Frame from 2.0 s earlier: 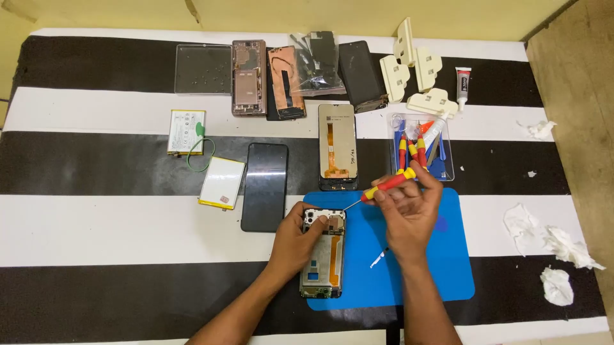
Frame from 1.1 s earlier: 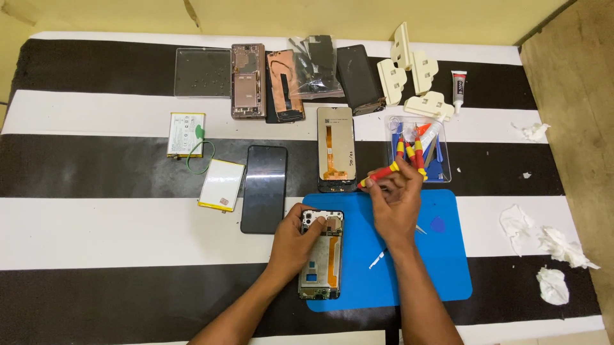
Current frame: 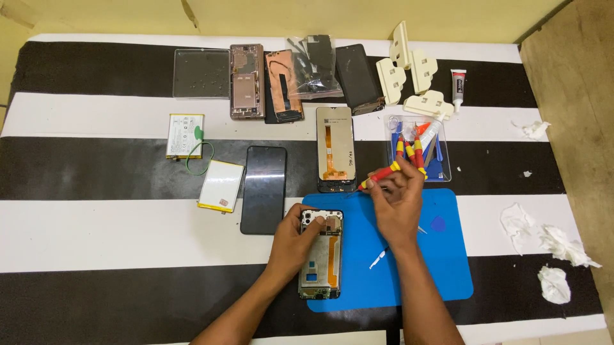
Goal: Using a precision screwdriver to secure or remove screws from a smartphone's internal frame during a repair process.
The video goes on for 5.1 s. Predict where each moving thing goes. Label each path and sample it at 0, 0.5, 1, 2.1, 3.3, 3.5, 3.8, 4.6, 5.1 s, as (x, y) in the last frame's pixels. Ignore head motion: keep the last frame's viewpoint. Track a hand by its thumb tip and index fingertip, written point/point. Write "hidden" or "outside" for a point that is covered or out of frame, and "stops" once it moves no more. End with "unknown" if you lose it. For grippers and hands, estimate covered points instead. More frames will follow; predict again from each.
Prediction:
red and yellow precision screwdriver: (377, 176) (377, 179) (377, 180) (376, 179) (375, 179) (375, 179) (374, 179) (384, 179) (371, 233)
right hand: (372, 182)/(398, 159) (371, 186)/(397, 162) (370, 186)/(397, 163) (369, 186)/(395, 163) (368, 186)/(394, 162) (366, 187)/(393, 163) (367, 187)/(394, 164) (376, 184)/(406, 161) (379, 211)/(383, 182)

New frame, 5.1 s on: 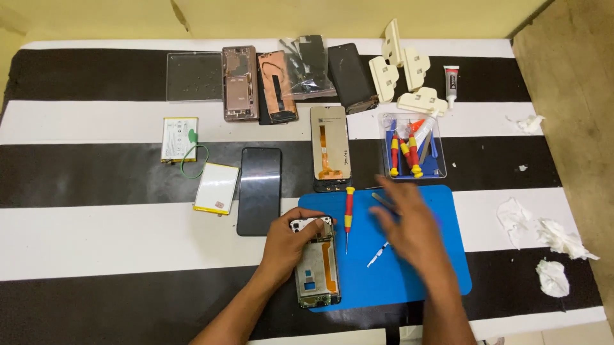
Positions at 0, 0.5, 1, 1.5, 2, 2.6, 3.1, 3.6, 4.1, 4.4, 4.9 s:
metal tweezers: (386, 203) (397, 196) (362, 171) (363, 185) (357, 189) (364, 186) (363, 187) (362, 188) (362, 189) (368, 189) (361, 197)
left hand: (323, 221)/(323, 216) (326, 222)/(326, 217) (335, 233)/(339, 227) (326, 223)/(326, 222) (326, 225)/(325, 223) (325, 221)/(323, 220) (326, 223)/(324, 222) (323, 223)/(322, 221) stops
right hand: (374, 209)/(378, 180) (400, 206)/(404, 200) (354, 192)/(359, 168) (351, 189)/(351, 182) (349, 192)/(348, 188) (355, 193)/(353, 185) (355, 194)/(353, 186) (353, 196)/(351, 186) (354, 195)/(351, 186) (356, 196)/(354, 189) (350, 204)/(350, 199)

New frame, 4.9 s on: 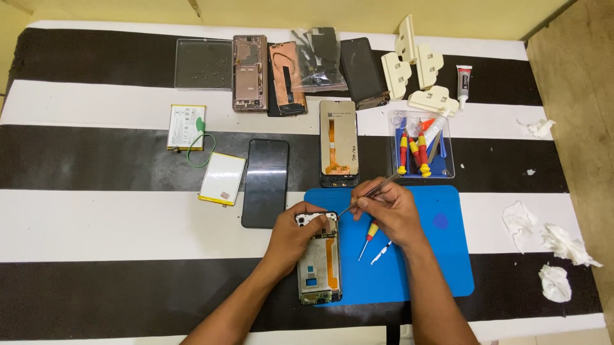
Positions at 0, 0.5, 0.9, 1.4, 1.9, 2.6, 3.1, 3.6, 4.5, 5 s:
red and yellow precision screwdriver: (372, 230) (372, 230) (372, 230) (372, 230) (372, 230) (372, 230) (372, 230) (372, 230) (366, 194) (370, 201)
metal tweezers: (369, 194) (365, 195) (364, 196) (364, 195) (365, 195) (364, 195) (365, 194) (379, 185) (367, 173) (367, 173)
right hand: (357, 200)/(357, 195) (354, 202)/(353, 198) (354, 202)/(354, 197) (353, 202)/(354, 197) (353, 201)/(354, 198) (352, 202)/(353, 198) (353, 202)/(353, 197) (371, 196)/(383, 168) (357, 207)/(363, 179) (359, 210)/(393, 182)

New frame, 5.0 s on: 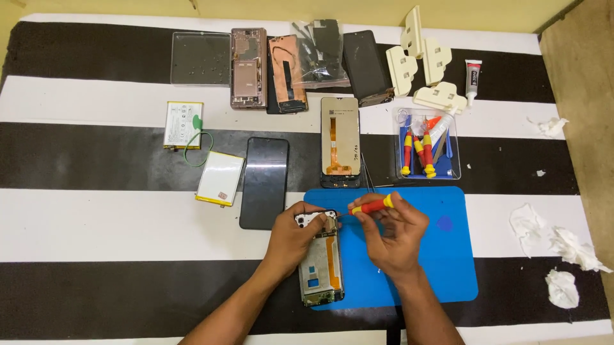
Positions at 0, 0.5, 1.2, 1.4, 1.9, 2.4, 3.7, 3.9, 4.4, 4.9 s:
red and yellow precision screwdriver: (370, 207) (366, 208) (358, 216) (354, 218) (359, 215) (357, 224) (357, 217) (361, 215) (362, 212) (354, 219)
right hand: (360, 212)/(395, 185) (355, 211)/(388, 184) (347, 223)/(367, 205) (341, 224)/(358, 207) (350, 221)/(368, 207) (355, 226)/(362, 218) (352, 220)/(362, 207) (352, 221)/(365, 212) (354, 218)/(373, 205) (347, 221)/(357, 213)

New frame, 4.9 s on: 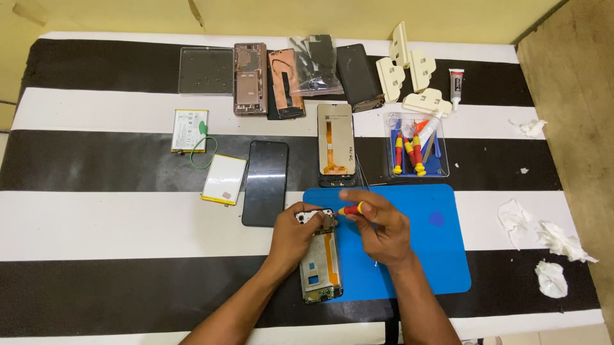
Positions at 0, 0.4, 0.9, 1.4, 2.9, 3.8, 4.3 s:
right hand: (343, 215)/(352, 205) (354, 211)/(374, 204) (350, 210)/(369, 203) (350, 215)/(360, 208) (344, 217)/(355, 216) (346, 214)/(354, 207) (343, 213)/(351, 212)

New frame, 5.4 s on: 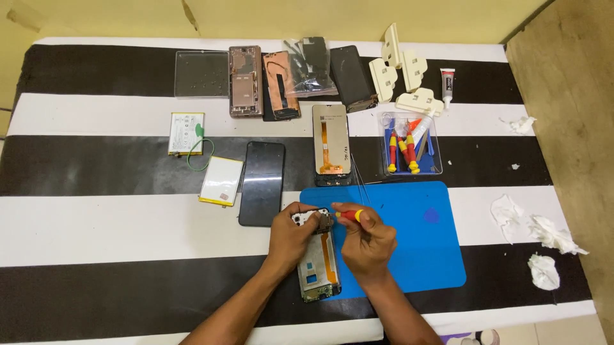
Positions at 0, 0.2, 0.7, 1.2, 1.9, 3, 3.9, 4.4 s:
red and yellow precision screwdriver: (349, 215) (348, 215) (351, 214) (345, 212) (352, 212) (394, 191) (370, 174) (371, 175)
opened smartphone frame with orange flex cable: (317, 255) (317, 255) (317, 254) (317, 255) (317, 257) (319, 250) (323, 242) (326, 246)
left hand: (319, 213)/(317, 210) (319, 213)/(316, 210) (319, 214)/(317, 211) (321, 213)/(320, 209) (321, 215)/(319, 212) (326, 214)/(335, 206) (310, 228)/(327, 196) (308, 229)/(328, 198)
right hand: (343, 212)/(353, 213) (344, 211)/(359, 213) (345, 211)/(364, 213) (348, 208)/(351, 207) (354, 210)/(363, 212) (398, 196)/(424, 180) (372, 178)/(385, 156) (374, 177)/(388, 155)

